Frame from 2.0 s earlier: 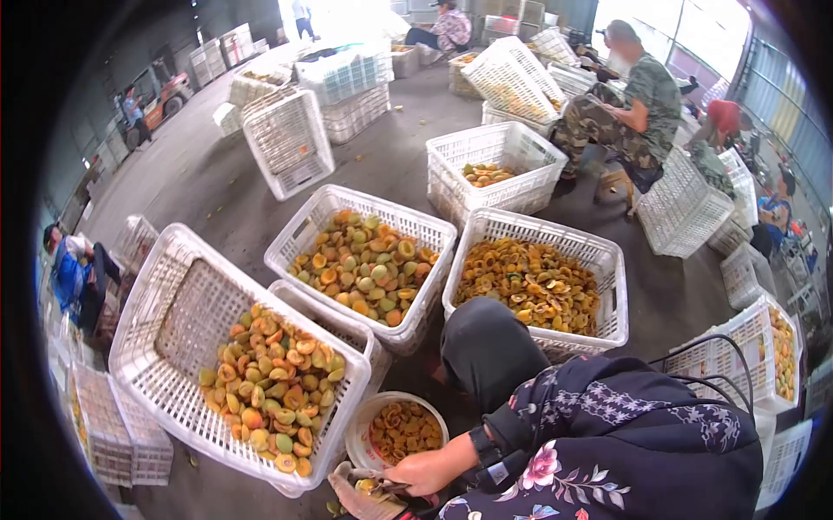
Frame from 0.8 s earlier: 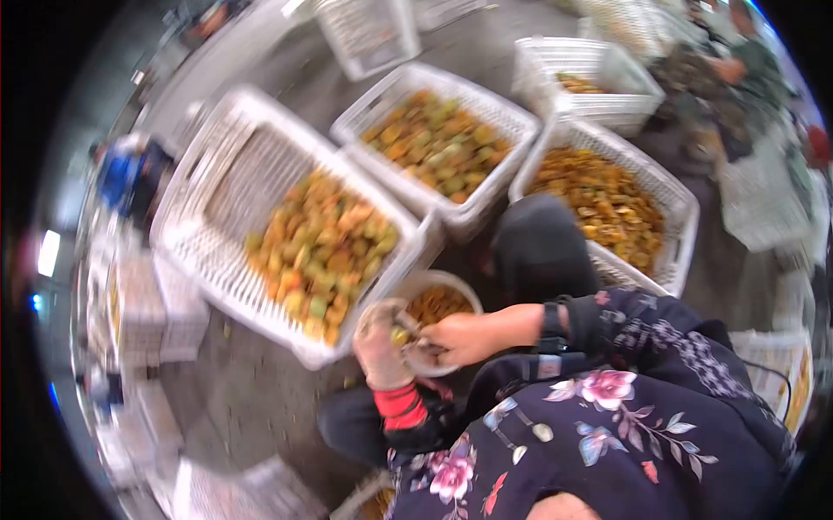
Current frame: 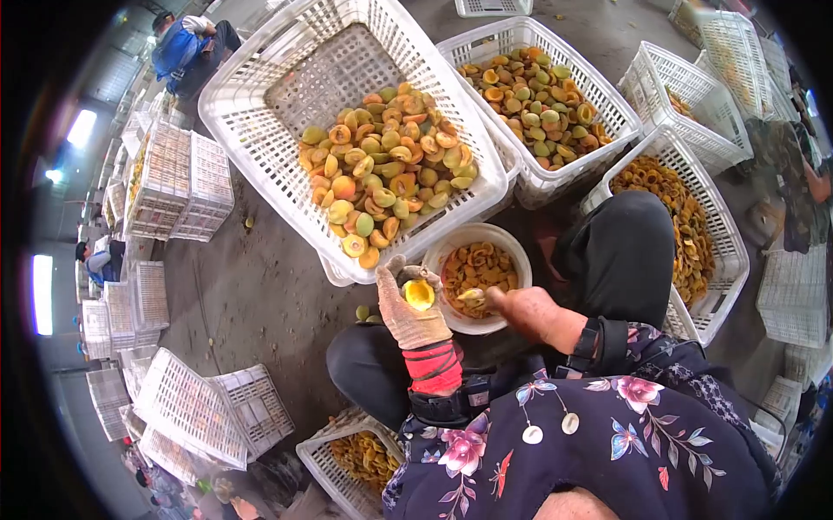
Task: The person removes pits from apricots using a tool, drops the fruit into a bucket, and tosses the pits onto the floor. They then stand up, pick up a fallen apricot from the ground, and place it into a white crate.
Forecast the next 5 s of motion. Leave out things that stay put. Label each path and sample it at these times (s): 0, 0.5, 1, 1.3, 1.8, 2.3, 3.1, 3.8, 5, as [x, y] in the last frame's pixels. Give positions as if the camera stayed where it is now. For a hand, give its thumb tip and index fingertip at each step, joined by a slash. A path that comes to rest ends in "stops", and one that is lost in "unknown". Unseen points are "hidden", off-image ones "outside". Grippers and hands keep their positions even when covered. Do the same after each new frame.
metal pitting tool: [474, 299] [485, 230] [404, 152] [419, 178] [461, 296] [470, 316] [469, 315] [466, 313] [473, 327]
yellow apricot half: hidden hidden hidden [413, 203] [442, 289] [447, 304] stops
left hand: [375, 273]/[400, 260] [417, 262]/[448, 254] [419, 263]/[437, 254] [398, 264]/[421, 246] [403, 277]/[443, 269] [411, 287]/[449, 283] [396, 287]/[442, 289] [418, 272]/[449, 283] [414, 274]/[448, 278]
right hand: [506, 315]/[504, 302] [494, 231]/[495, 222] [404, 159]/[413, 148] [428, 204]/[435, 206] [479, 314]/[493, 299] [483, 335]/[488, 316] [486, 335]/[484, 317] [480, 336]/[480, 319] [476, 349]/[473, 334]

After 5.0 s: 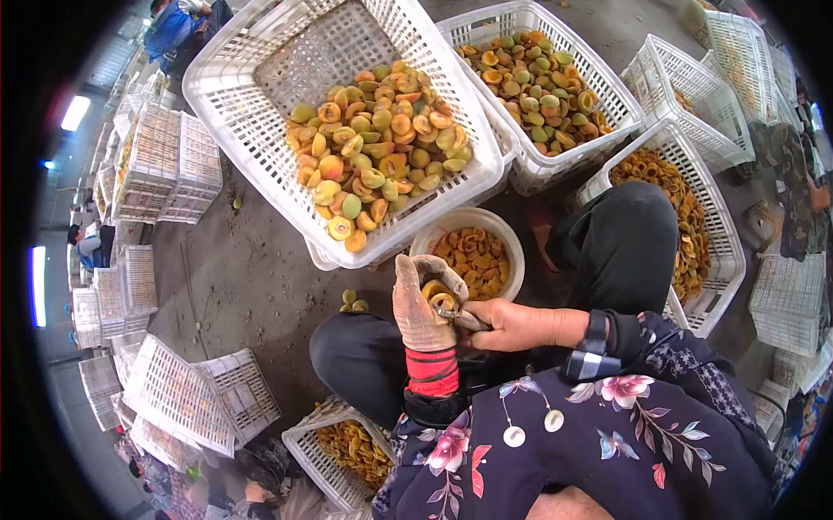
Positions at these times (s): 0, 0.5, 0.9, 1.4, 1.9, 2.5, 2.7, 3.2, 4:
metal pitting tool: [462, 318] [466, 308] [455, 256] [422, 121] [401, 156] [448, 305] [450, 311] [454, 318] [459, 314]
yellow apricot half: [439, 298] [405, 287] hidden hidden hidden hidden hidden hidden hidden
yellow apricot half: hidden hidden hidden hidden [413, 170] [431, 302] [428, 307] [429, 315] hidden
left hand: [400, 261]/[437, 266] [358, 270]/[389, 257] [419, 260]/[449, 243] [421, 259]/[435, 246] [396, 258]/[406, 243] [381, 275]/[417, 253] [374, 277]/[415, 258] [395, 276]/[433, 267] [406, 283]/[421, 266]
right hand: [465, 341]/[462, 325] [492, 323]/[491, 314] [473, 280]/[474, 264] [428, 139]/[437, 127] [418, 178]/[427, 165] [466, 328]/[474, 306] [471, 333]/[479, 312] [479, 341]/[480, 320] [471, 345]/[460, 316]

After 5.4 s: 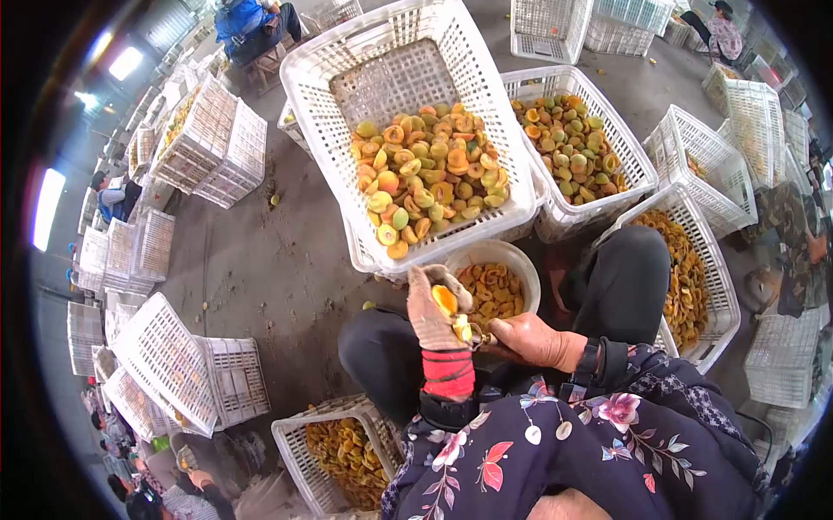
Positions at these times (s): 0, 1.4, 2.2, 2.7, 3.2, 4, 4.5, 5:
left hand: [410, 268]/[438, 271] [445, 249]/[459, 247] [375, 330]/[388, 332] [273, 422]/[289, 431] [187, 331]/[195, 332] [162, 271]/[167, 267] [163, 267]/[167, 262] [162, 266]/[167, 259]
right hand: [486, 351]/[494, 333] [481, 210]/[480, 195] [288, 82]/[296, 64] [294, 84]/[302, 68] [307, 84]/[315, 67] [170, 231]/[173, 227] [197, 265]/[195, 267] [193, 262]/[193, 259]

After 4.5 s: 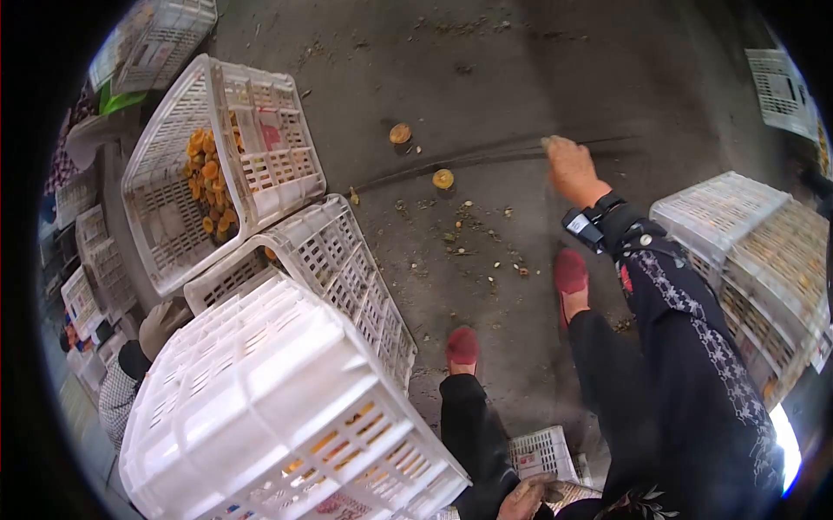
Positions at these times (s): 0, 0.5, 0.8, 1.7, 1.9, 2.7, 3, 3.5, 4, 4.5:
long hooked metal rod: [508, 152] [542, 155] [532, 178] [546, 183] [523, 182] [312, 328] outside [556, 480] [528, 477] [492, 489]
left hand: [530, 490]/[540, 483] [537, 480]/[551, 474] [517, 482]/[529, 471] [531, 465]/[534, 449] [519, 463]/[528, 453] outside outside outside [584, 512]/[583, 501] [551, 492]/[552, 481]
right hand: [555, 162]/[549, 148] [565, 157]/[573, 151] [572, 181]/[582, 178] [618, 191]/[636, 183] [620, 198]/[645, 186] [644, 513]/[650, 500] outside [572, 506]/[584, 500] [477, 464]/[477, 464] [486, 437]/[479, 438]

